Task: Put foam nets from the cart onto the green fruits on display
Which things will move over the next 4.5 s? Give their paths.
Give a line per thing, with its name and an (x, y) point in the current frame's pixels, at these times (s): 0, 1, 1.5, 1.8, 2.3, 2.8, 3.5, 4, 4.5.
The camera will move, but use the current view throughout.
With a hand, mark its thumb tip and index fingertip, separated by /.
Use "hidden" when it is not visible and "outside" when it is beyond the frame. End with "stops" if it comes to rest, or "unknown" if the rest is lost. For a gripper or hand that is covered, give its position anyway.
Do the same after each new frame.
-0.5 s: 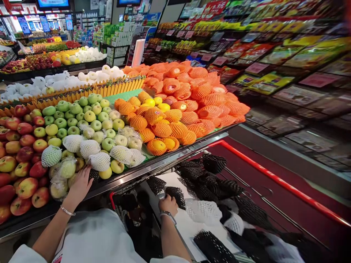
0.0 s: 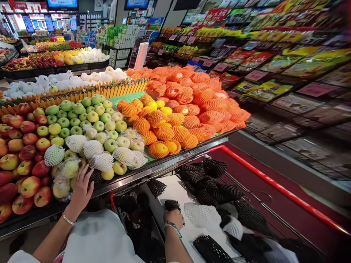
black foam net: (172, 207) (86, 184) (85, 191) (84, 189) (92, 200) (99, 194) (104, 187) (96, 187) (99, 190)
plastic-wrapped green fruit: (70, 168) (70, 168) (70, 168) (70, 168) (70, 168) (70, 168) (72, 168) (68, 174) (85, 184)
left hand: (91, 180)/(94, 169) (82, 191)/(79, 180) (76, 191)/(76, 184) (82, 197)/(85, 193) (87, 205)/(91, 194) (95, 210)/(101, 194) (75, 176)/(73, 160) (59, 175)/(58, 164) (82, 186)/(80, 170)
right hand: (168, 205)/(172, 205) (95, 192)/(96, 184) (97, 187)/(100, 186) (100, 189)/(96, 188) (94, 200)/(91, 205) (101, 189)/(100, 179) (110, 181)/(102, 172) (94, 193)/(96, 177) (93, 199)/(96, 186)

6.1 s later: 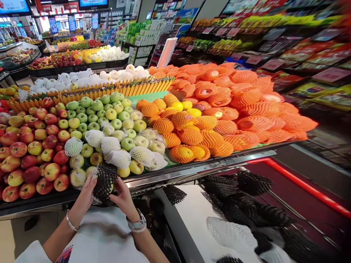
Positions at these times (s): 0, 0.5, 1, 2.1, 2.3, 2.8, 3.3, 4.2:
black foam net: (105, 183) (102, 181) (106, 181) (96, 177) (89, 159) stops
plastic-wrapped green fruit: (104, 184) (103, 181) (107, 182) (97, 177) (90, 159) stops
black foam net: (175, 194) (175, 194) (175, 194) (175, 194) (175, 194) (181, 197) (186, 200) (113, 178)
left hand: (95, 178)/(97, 169) (93, 179)/(92, 171) (99, 184)/(99, 175) (97, 184)/(98, 167) (90, 167)/(90, 153) (91, 168)/(87, 151) (78, 169)/(79, 160) (100, 186)/(105, 182)
right hand: (107, 195)/(108, 175) (114, 184)/(111, 181) (104, 203)/(112, 169) (110, 192)/(107, 171) (142, 181)/(137, 178) unknown

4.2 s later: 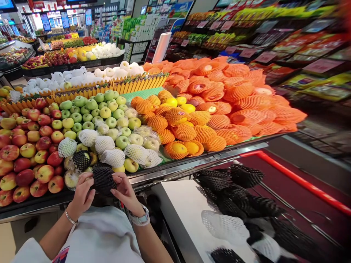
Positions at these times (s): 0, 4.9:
black foam net: (103, 179) (93, 192)
plastic-wrapped green fruit: (72, 178) (84, 181)
left hand: (92, 187)/(98, 183) (91, 189)/(91, 179)
right hand: (112, 189)/(112, 177) (91, 197)/(85, 182)

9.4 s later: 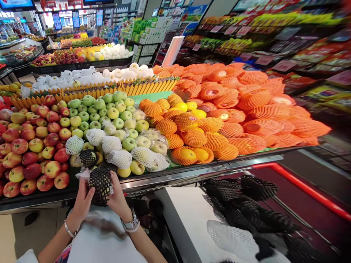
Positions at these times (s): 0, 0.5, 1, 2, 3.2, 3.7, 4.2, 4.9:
black foam net: (101, 183) (104, 183) (86, 181) (77, 174) (82, 175) (82, 174) (86, 169) (75, 171)
plastic-wrapped green fruit: (101, 184) (104, 185) (87, 181) (77, 175) (84, 176) (84, 175) (88, 170) (75, 171)
black foam net: hidden hidden hidden hidden hidden hidden (171, 182) (110, 186)
left hand: (92, 184)/(84, 171) (97, 192)/(93, 174) (81, 184)/(79, 176) (75, 177)/(73, 166) (82, 173)/(81, 169) (83, 172)/(82, 170) (87, 168)/(85, 160) (93, 178)/(97, 171)
right hand: (100, 191)/(103, 173) (98, 192)/(110, 172) (91, 193)/(88, 173) (85, 182)/(81, 179) (145, 213)/(143, 208) (153, 193)/(155, 193) (188, 187)/(201, 186) (122, 185)/(123, 188)

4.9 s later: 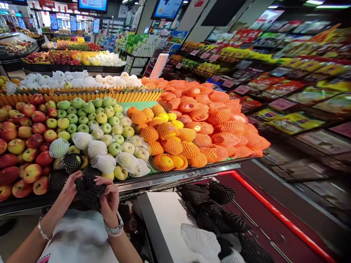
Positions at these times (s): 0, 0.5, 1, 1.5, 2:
black foam net: (90, 190) (82, 204) (80, 185) (81, 181) (80, 179)
right hand: (102, 190)/(103, 193) (93, 202)/(88, 214) (90, 188)/(87, 182) (97, 194)/(87, 188) (87, 189)/(80, 182)

